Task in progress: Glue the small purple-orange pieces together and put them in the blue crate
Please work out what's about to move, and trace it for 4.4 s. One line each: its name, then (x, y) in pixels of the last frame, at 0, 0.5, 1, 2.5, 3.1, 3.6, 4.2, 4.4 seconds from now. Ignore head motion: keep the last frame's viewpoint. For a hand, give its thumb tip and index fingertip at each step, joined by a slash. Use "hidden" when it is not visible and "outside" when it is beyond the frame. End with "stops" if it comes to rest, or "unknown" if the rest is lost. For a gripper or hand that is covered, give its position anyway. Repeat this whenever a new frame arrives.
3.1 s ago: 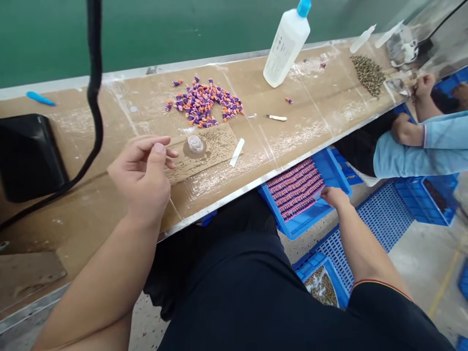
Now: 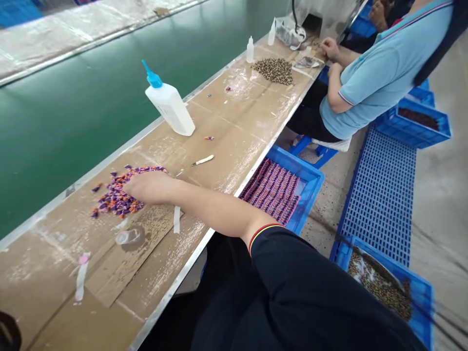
small purple-orange piece: hidden hidden (132, 210) (78, 269) (68, 275) (59, 282) (47, 291) (47, 292)
small pink piece: hidden hidden hidden (82, 268) (64, 279) (56, 284) (44, 294) (44, 294)
right hand: (141, 192)/(143, 196) (112, 201)/(121, 201) (137, 207)/(134, 213) (85, 265)/(78, 268) (82, 268)/(74, 274) (76, 276)/(66, 283) (77, 280)/(32, 305) (74, 281)/(39, 303)

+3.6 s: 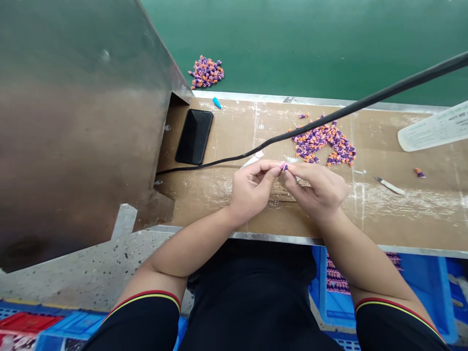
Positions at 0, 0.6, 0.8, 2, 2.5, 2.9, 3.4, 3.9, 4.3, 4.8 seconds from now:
small purple-orange piece: (285, 167) (279, 166) (277, 166) (279, 173) (312, 163) (327, 170) (307, 194) (306, 197) (307, 193) (362, 181)
small pink piece: (282, 166) (276, 165) (274, 165) (277, 171) (310, 164) (323, 171) (303, 196) (304, 199) (305, 196) (358, 182)
left hand: (286, 167)/(287, 169) (286, 170)/(285, 169) (285, 170)/(285, 168) (278, 165)/(275, 158) (279, 170)/(270, 164) (267, 167)/(264, 166) (300, 194)/(298, 186) (296, 197)/(298, 198) (296, 194)/(296, 194) (283, 178)/(284, 182)
right hand: (287, 171)/(285, 172) (283, 173)/(282, 171) (283, 173)/(280, 172) (280, 178)/(281, 186) (314, 158)/(320, 155) (325, 167)/(324, 166) (304, 186)/(302, 188) (301, 192)/(300, 198) (299, 189)/(299, 195) (361, 181)/(356, 182)

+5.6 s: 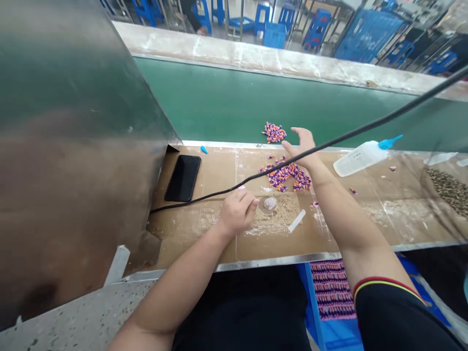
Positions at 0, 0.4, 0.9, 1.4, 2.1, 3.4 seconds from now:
small heap of purple-orange pieces: (274, 133) (268, 129) (277, 165) (284, 162) hidden hidden
left hand: (255, 200)/(254, 207) (257, 197)/(256, 202) (255, 197)/(255, 202) (257, 197)/(255, 201) (259, 198)/(255, 203) (266, 202)/(259, 200)
right hand: (283, 145)/(291, 132) (261, 132)/(266, 125) (272, 150)/(272, 153) unknown

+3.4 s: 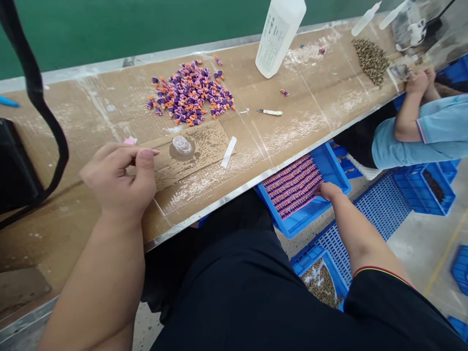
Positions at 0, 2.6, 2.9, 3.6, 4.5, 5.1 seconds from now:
small purple-orange piece: hidden hidden (224, 74) (172, 134) (162, 140) (136, 147)
small pink piece: hidden hidden hidden (168, 152) (141, 147) (125, 148)
right hand: (315, 194)/(317, 194) (225, 73)/(221, 78) (215, 58)/(216, 68) (174, 136)/(178, 136) (160, 139)/(160, 140) (129, 147)/(145, 146)

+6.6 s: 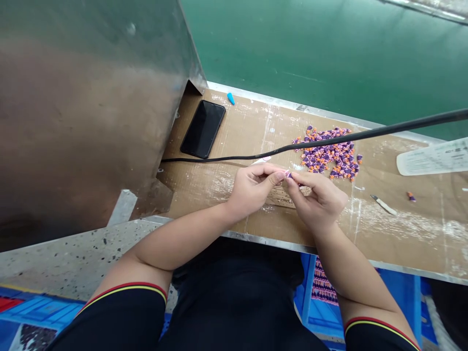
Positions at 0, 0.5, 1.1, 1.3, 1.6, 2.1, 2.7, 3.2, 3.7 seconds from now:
small purple-orange piece: (289, 175) (293, 174) (295, 172) (333, 182) (350, 224) (349, 222) (376, 282) hidden hidden
small pink piece: (286, 175) (290, 174) (291, 171) (330, 181) (348, 224) (347, 220) hidden hidden hidden
left hand: (291, 173)/(289, 178) (291, 181)/(296, 177) (291, 178)/(294, 170) (291, 177)/(293, 173) (291, 182)/(293, 180) (290, 179)/(287, 174) (293, 184)/(288, 174) (288, 182)/(285, 176) (289, 181)/(287, 175)
right hand: (289, 180)/(288, 179) (291, 180)/(292, 179) (296, 178)/(293, 176) (332, 188)/(331, 183) (357, 227)/(350, 226) (346, 223)/(346, 220) (374, 284)/(371, 278) (364, 304)/(363, 303) (359, 298)/(361, 298)

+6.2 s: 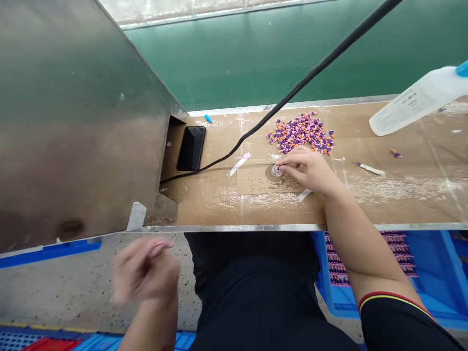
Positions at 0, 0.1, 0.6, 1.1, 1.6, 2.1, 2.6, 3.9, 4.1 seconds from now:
small purple-orange piece: (278, 167) (277, 168) (287, 159) (270, 166) (273, 165) (269, 162) (267, 164) (264, 166) (263, 164)
small pink piece: (165, 246) (194, 230) (271, 162) (265, 161) (264, 163) (265, 161) (265, 163) (262, 165) (261, 163)
left hand: (149, 244)/(161, 237) (190, 228)/(191, 223) (274, 164)/(274, 163) (268, 163)/(267, 164) (265, 165)/(266, 162) (264, 161)/(265, 162) (266, 163)/(267, 165) (265, 167)/(267, 166) (263, 166)/(266, 165)
right hand: (279, 167)/(275, 168) (279, 167)/(274, 170) (287, 158)/(284, 157) (272, 168)/(270, 166) (272, 166)/(275, 164) (270, 167)/(268, 165) (269, 169)/(268, 169) (267, 172)/(262, 170) (266, 169)/(262, 167)

